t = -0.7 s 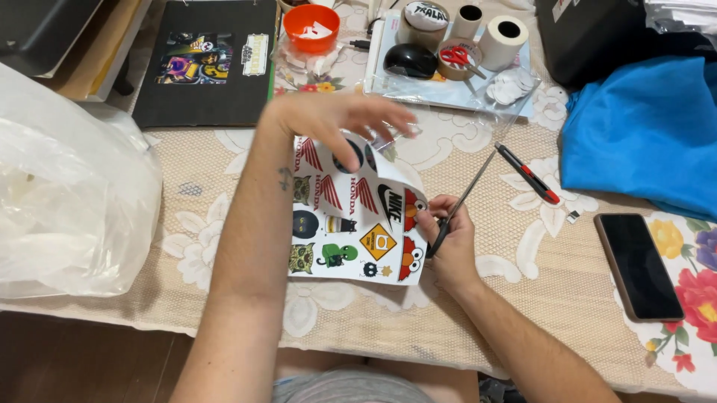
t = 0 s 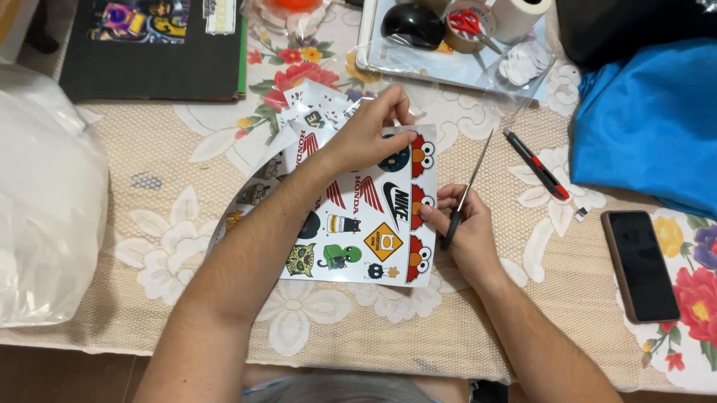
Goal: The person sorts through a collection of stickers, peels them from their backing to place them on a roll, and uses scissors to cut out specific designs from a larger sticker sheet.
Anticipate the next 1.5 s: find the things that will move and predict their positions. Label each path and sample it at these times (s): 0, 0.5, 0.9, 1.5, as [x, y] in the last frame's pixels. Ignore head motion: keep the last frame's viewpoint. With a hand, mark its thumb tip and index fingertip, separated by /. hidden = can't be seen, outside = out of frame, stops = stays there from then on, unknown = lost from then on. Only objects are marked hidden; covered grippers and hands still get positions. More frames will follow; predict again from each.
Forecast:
black-handled scissors: [463, 198] [466, 195] [475, 189] [480, 197]
left hand: [416, 138]/[406, 121] [386, 148]/[429, 126] [421, 164]/[456, 149] [407, 263]/[430, 169]
right hand: [420, 210]/[437, 195] [426, 212]/[443, 194] [435, 197]/[443, 182] [449, 218]/[453, 204]

